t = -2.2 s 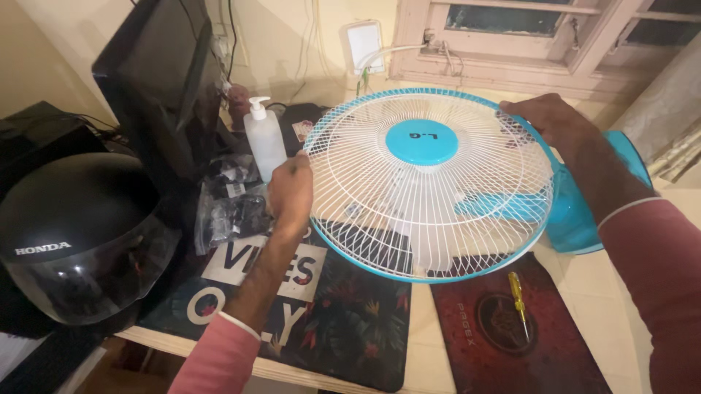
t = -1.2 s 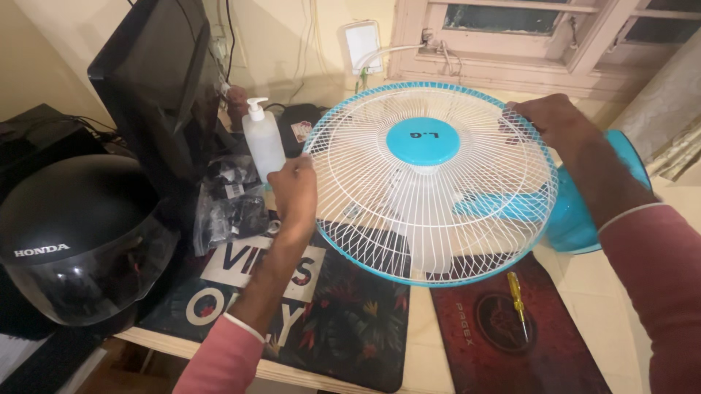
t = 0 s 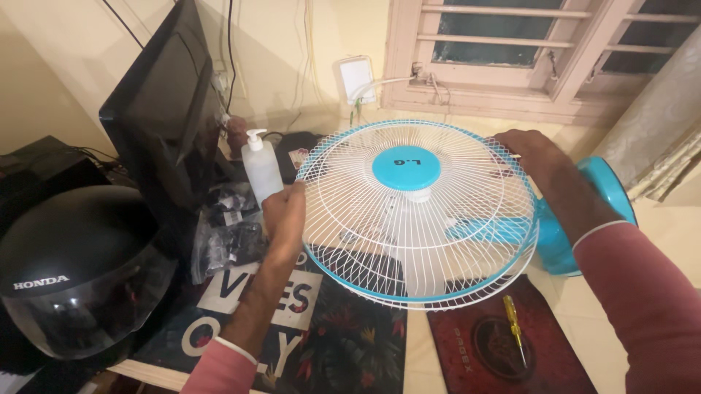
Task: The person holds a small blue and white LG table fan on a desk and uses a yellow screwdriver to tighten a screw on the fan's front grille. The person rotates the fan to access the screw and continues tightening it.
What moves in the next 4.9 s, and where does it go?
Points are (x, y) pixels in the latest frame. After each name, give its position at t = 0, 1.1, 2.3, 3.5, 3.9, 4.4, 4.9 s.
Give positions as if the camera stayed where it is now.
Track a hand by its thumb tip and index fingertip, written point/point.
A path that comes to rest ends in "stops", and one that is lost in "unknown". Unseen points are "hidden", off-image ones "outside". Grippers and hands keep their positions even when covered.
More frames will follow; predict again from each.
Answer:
left hand: (299, 182)/(307, 194) (291, 192)/(298, 193) (292, 190)/(306, 193) (289, 195)/(303, 198) (292, 200)/(305, 197) (290, 195)/(302, 194) (291, 192)/(300, 192)
right hand: (497, 162)/(486, 142) (501, 147)/(491, 149) (496, 141)/(490, 149) (514, 164)/(503, 167) (511, 168)/(504, 168) (511, 158)/(503, 160) (507, 153)/(500, 151)

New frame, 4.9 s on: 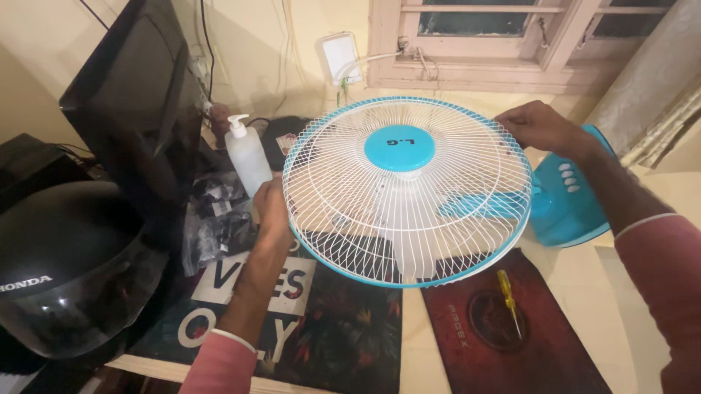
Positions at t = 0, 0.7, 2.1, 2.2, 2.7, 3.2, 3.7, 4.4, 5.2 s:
blue plastic grille ring: (401, 98) (399, 103) (396, 102) (399, 101) (402, 98) (403, 91) (402, 98) (398, 88) (379, 70)
left hand: (279, 178)/(289, 178) (285, 164)/(300, 170) (292, 135)/(305, 148) (295, 131)/(309, 136) (320, 118)/(328, 127) (315, 123)/(333, 110) (330, 135)/(342, 123) (312, 101)/(324, 109) (297, 103)/(315, 100)
right hand: (497, 126)/(491, 125) (479, 135)/(470, 130) (479, 132)/(471, 131) (480, 123)/(473, 130) (484, 117)/(476, 125) (482, 115)/(472, 122) (479, 114)/(466, 111) (468, 96)/(474, 97) (354, 88)/(376, 73)

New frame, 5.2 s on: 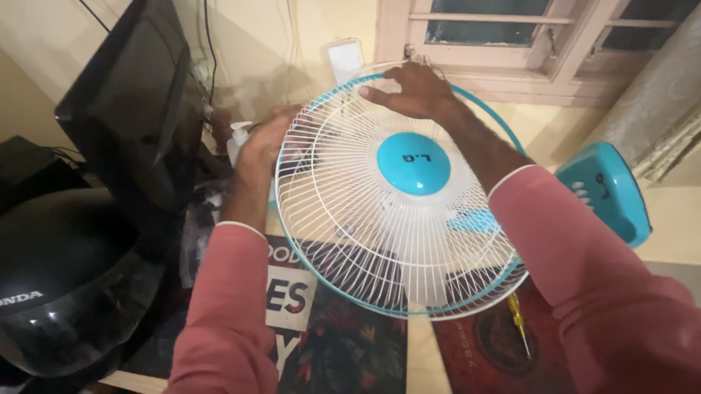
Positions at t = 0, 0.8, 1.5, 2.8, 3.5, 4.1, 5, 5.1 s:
blue plastic grille ring: (389, 76) (388, 96) (390, 111) (403, 121) (409, 126) (415, 98) stops
left hand: (301, 108)/(320, 104) (275, 111)/(307, 115) (300, 150)/(312, 150) (297, 156)/(318, 158) (287, 159)/(311, 156) (300, 140)/(313, 145) (298, 136)/(317, 143) (297, 144)/(315, 145)
right hand: (363, 94)/(385, 77) (408, 81)/(425, 89) (433, 98)/(443, 103) (519, 130)/(493, 138) (509, 138)/(496, 148) (505, 138)/(501, 146) (515, 141)/(504, 135) (520, 143)/(505, 136)

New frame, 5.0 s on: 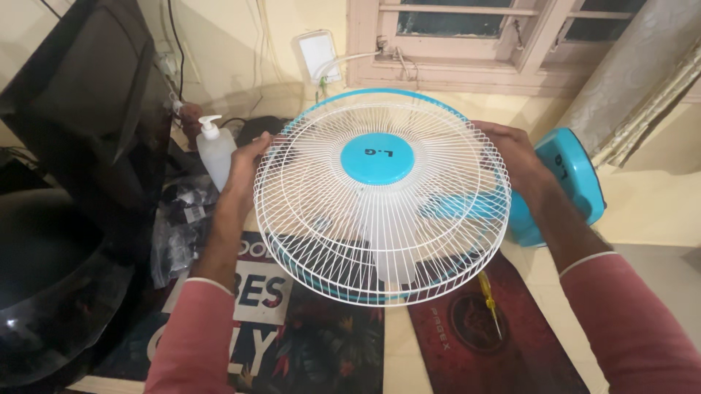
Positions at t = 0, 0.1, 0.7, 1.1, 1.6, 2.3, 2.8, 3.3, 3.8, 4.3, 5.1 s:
blue plastic grille ring: (379, 91) (381, 96) (379, 95) (380, 98) (379, 99) (376, 99) (379, 100) (380, 114) (399, 137) (380, 138) (368, 109)
left hand: (266, 133)/(287, 140) (265, 142)/(284, 142) (273, 149)/(282, 140) (275, 147)/(271, 136) (279, 145)/(297, 142) (283, 145)/(294, 141) (283, 145)/(293, 140) (272, 148)/(286, 149) (259, 205)/(292, 223) (253, 213)/(263, 211) (257, 174)/(263, 163)
right hand: (478, 131)/(468, 125) (483, 132)/(469, 127) (489, 139)/(466, 143) (489, 143)/(472, 143) (478, 161)/(468, 145) (483, 142)/(471, 148) (484, 140)/(471, 144) (486, 145)/(475, 151) (485, 147)/(476, 153) (477, 169)/(471, 165) (480, 168)/(471, 154)

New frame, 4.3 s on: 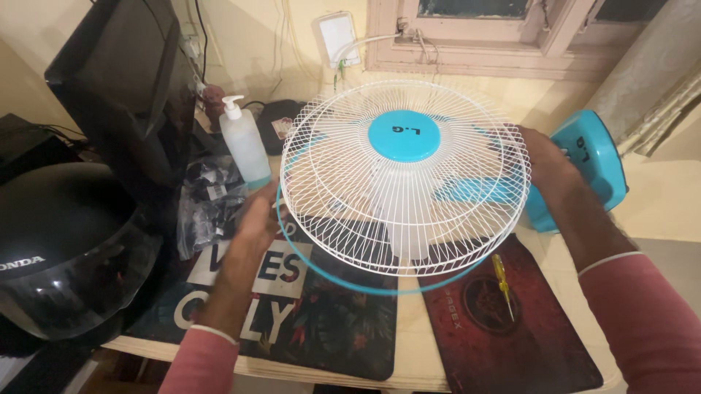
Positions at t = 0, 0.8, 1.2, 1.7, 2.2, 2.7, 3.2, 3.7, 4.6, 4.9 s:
blue plastic grille ring: (400, 114) (389, 82) (393, 64) (396, 75) (401, 79) (404, 82) (405, 85) (406, 90) (401, 82) (404, 82)
left hand: (273, 184)/(282, 184) (279, 144)/(285, 134) (279, 142)/(291, 137) (280, 142)/(289, 143) (280, 144)/(288, 148) (281, 145)/(288, 154) (280, 146)/(288, 152) (278, 142)/(284, 148) (285, 139)/(294, 144) (283, 139)/(297, 144)
right hand: (496, 148)/(490, 144) (500, 144)/(491, 130) (515, 119)/(497, 117) (513, 126)/(497, 121) (519, 135)/(507, 130) (523, 136)/(508, 130) (527, 136)/(516, 139) (529, 137)/(516, 150) (523, 134)/(513, 148) (510, 114)/(502, 134)

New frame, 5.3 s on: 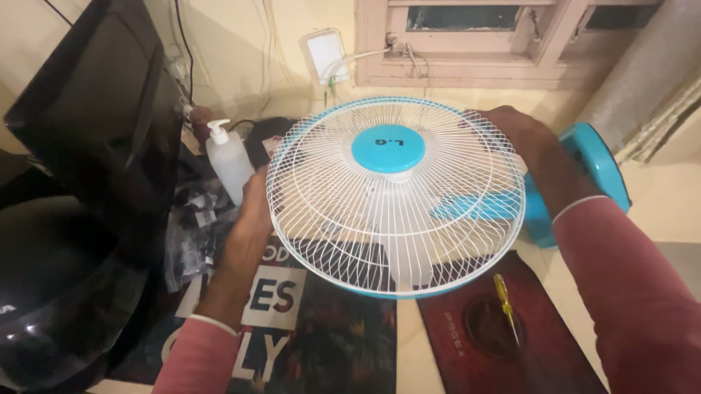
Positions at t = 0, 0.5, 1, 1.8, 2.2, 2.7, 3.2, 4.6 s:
blue plastic grille ring: (391, 100) (390, 97) (391, 100) (381, 99) (383, 100) (390, 104) (387, 102) (381, 80)
left hand: (273, 162)/(289, 161) (272, 161)/(288, 161) (275, 161)/(293, 159) (275, 162)/(292, 162) (272, 160)/(284, 163) (274, 163)/(284, 170) (267, 165)/(276, 170) (263, 156)/(275, 161)
right hand: (468, 116)/(467, 124) (468, 120)/(466, 118) (466, 111)/(461, 119) (491, 129)/(482, 133) (504, 138)/(493, 149) (508, 149)/(506, 158) (505, 159)/(497, 161) (504, 146)/(502, 135)

